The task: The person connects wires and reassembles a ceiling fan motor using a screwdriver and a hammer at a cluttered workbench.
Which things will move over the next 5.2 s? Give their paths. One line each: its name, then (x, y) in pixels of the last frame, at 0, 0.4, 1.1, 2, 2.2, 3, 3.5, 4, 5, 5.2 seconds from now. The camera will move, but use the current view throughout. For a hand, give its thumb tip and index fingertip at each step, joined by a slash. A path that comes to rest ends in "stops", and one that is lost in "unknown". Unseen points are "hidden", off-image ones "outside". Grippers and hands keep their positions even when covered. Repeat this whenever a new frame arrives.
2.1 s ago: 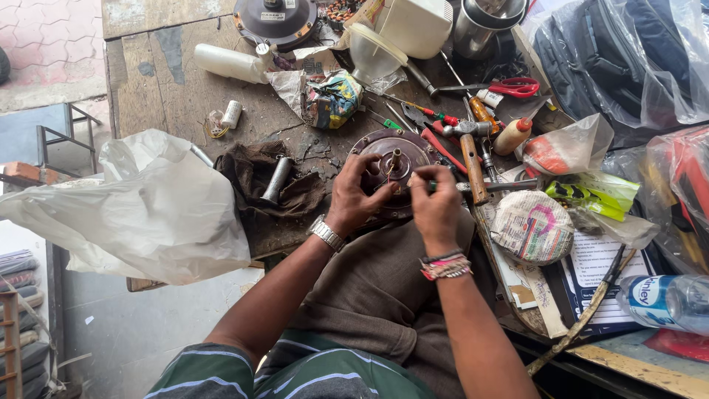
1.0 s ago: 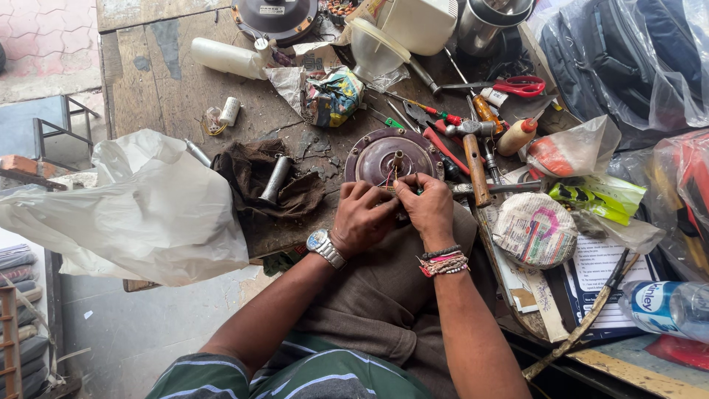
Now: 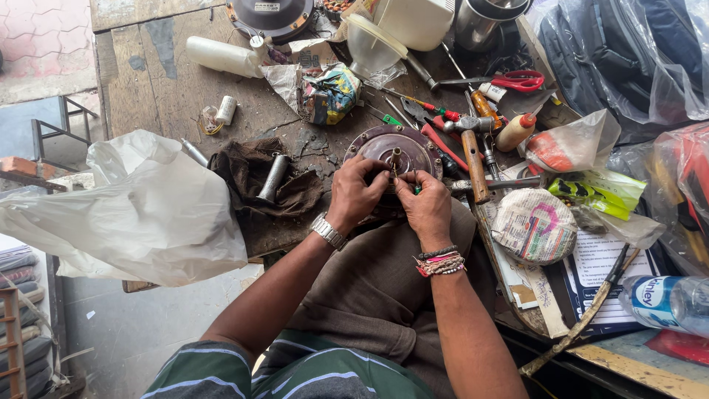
left hand: (387, 174)/(384, 167) (391, 173)/(387, 171) (375, 175)/(369, 180) (390, 169)/(392, 172) (390, 171)/(392, 171) (388, 172)/(392, 172) (384, 166)/(387, 177) (385, 166)/(387, 170) (388, 167)/(393, 177) (388, 168)/(392, 174)

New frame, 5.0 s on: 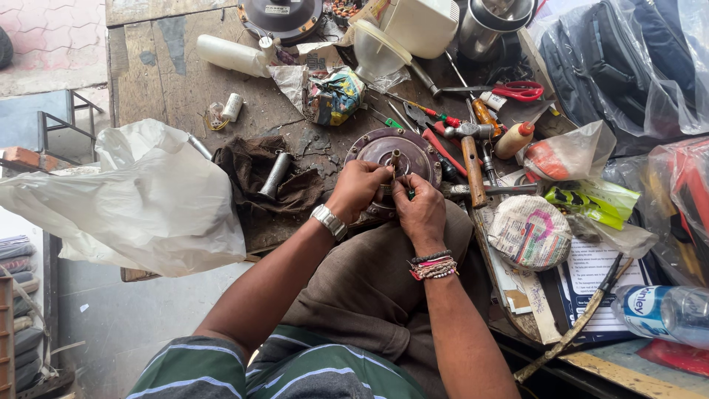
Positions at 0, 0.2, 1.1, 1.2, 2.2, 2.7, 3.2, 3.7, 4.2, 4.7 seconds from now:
small green-handled screwdriver: (410, 193) (409, 192) (421, 188) (421, 189) (419, 190) (414, 183) (403, 180) (402, 178) (403, 178) (431, 197)
left hand: (390, 168)/(394, 177) (390, 169)/(394, 175) (388, 177)/(384, 172) (388, 178)/(379, 172) (385, 171)/(383, 166) stops
right hand: (394, 182)/(399, 185) (394, 181)/(399, 185) (405, 173)/(405, 177) (404, 174)/(404, 178) (401, 177)/(403, 178) (402, 181)/(415, 155) (403, 188)/(406, 175) (401, 187)/(404, 174) (402, 186)/(405, 175) (419, 182)/(426, 175)

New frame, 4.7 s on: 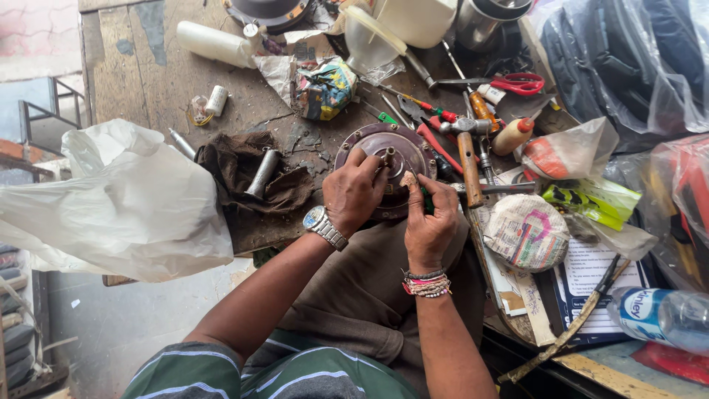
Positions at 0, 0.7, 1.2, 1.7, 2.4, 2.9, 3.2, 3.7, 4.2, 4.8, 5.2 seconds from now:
small green-handled screwdriver: (425, 199) (422, 199) (422, 199) (423, 199) (424, 198) (422, 197) (418, 196) (374, 210) (371, 208) (418, 203) (436, 157)
red and yellow motor lead wires: (383, 163) (382, 162) (382, 163) (381, 162) (377, 170) (378, 169) (373, 175) (374, 172) stops
left hand: (387, 170)/(378, 168) (385, 172)/(375, 164) (386, 166)/(373, 169) (384, 172)/(376, 163) (377, 187)/(361, 176) (374, 186)/(370, 175) (357, 192)/(351, 183) (357, 195)/(351, 191) (357, 190)/(355, 186) (346, 192)/(333, 170) (322, 175)/(310, 153)
right hand: (413, 184)/(421, 177) (410, 188)/(418, 181) (408, 187)/(417, 182) (409, 186)/(419, 181) (414, 187)/(421, 180) (410, 188)/(417, 182) (407, 190)/(415, 188) (364, 202)/(356, 181) (366, 199)/(360, 180) (401, 183)/(410, 173) (417, 158)/(427, 141)

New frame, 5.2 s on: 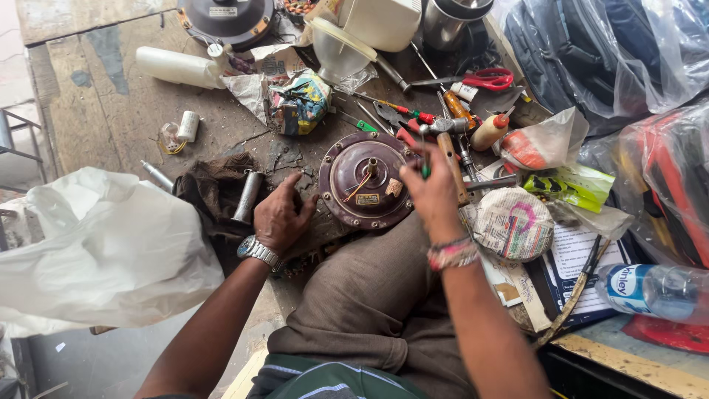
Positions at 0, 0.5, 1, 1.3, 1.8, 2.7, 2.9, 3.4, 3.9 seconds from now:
small green-handled screwdriver: (424, 167) (406, 149) (391, 133) stops
short thin piece of wire: hidden hidden hidden (506, 55) (504, 36) (374, 194) (395, 206) (404, 202) (345, 202)
left hand: (313, 197)/(298, 176) (313, 192)/(297, 169) (312, 190)/(297, 168) (313, 192)/(297, 169) (306, 189)/(293, 168) (368, 202)/(368, 185) (385, 213)/(386, 199) (398, 214)/(393, 191) (344, 212)/(347, 204)
right hand: (406, 171)/(414, 153) (398, 129)/(396, 118) (516, 35)/(516, 30) (522, 55)/(507, 49) (519, 37)/(523, 30) (384, 201)/(380, 190) (401, 209)/(400, 196) (416, 205)/(418, 194) (523, 84)/(524, 74)

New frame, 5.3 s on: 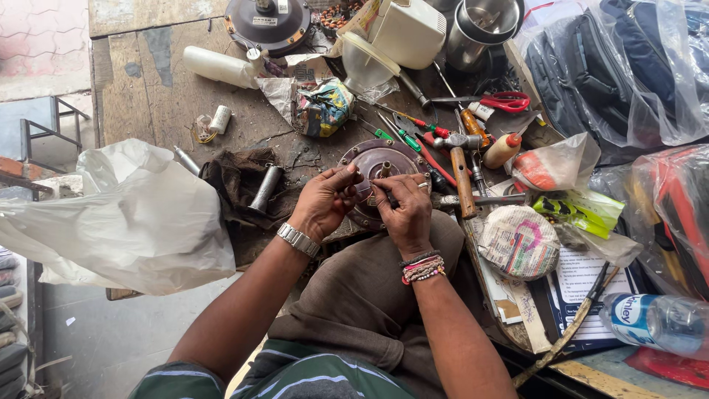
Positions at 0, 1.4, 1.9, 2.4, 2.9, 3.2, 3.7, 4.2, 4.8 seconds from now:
left hand: (348, 165)/(350, 170) (355, 173)/(354, 171) (365, 187)/(366, 178) (358, 170)/(359, 169) (358, 175)/(362, 175) (360, 176)/(362, 175) (369, 181)/(365, 174) (369, 176)/(369, 174) (373, 182)/(372, 177)

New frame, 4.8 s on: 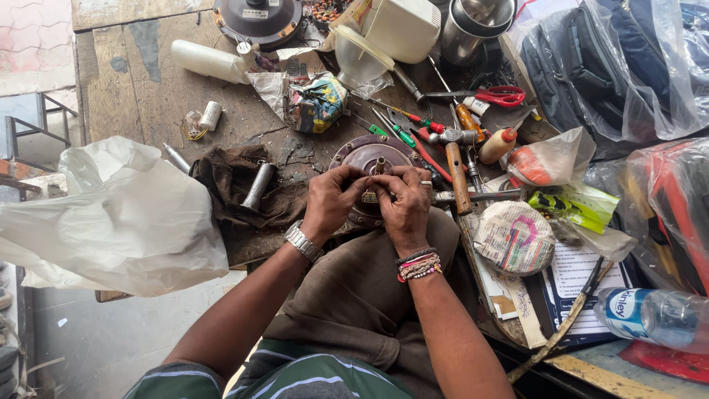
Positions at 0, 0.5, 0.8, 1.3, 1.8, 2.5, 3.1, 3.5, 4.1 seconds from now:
red and yellow motor lead wires: (372, 174) (374, 187) (373, 187) (374, 189) (376, 189) (375, 189) (372, 188) (373, 180) (378, 178)
short thin piece of wire: (369, 181) (371, 193) (367, 195) (370, 196) (365, 191) (368, 196) (366, 195) (369, 185) hidden
left hand: (366, 179)/(366, 175) (364, 200)/(355, 198) (368, 203)/(361, 201) (370, 208)/(364, 206) (373, 210)/(366, 208) (375, 212)/(367, 211) (364, 203)/(358, 201) (364, 197)/(357, 187) (365, 189)/(360, 183)
right hand: (370, 184)/(376, 177) (393, 185)/(397, 179) (374, 206)/(373, 193) (377, 195)/(378, 184) (380, 190)/(387, 182) (378, 181)/(385, 181) (376, 189)/(379, 178) (378, 188)/(382, 179) (379, 188)/(384, 182)

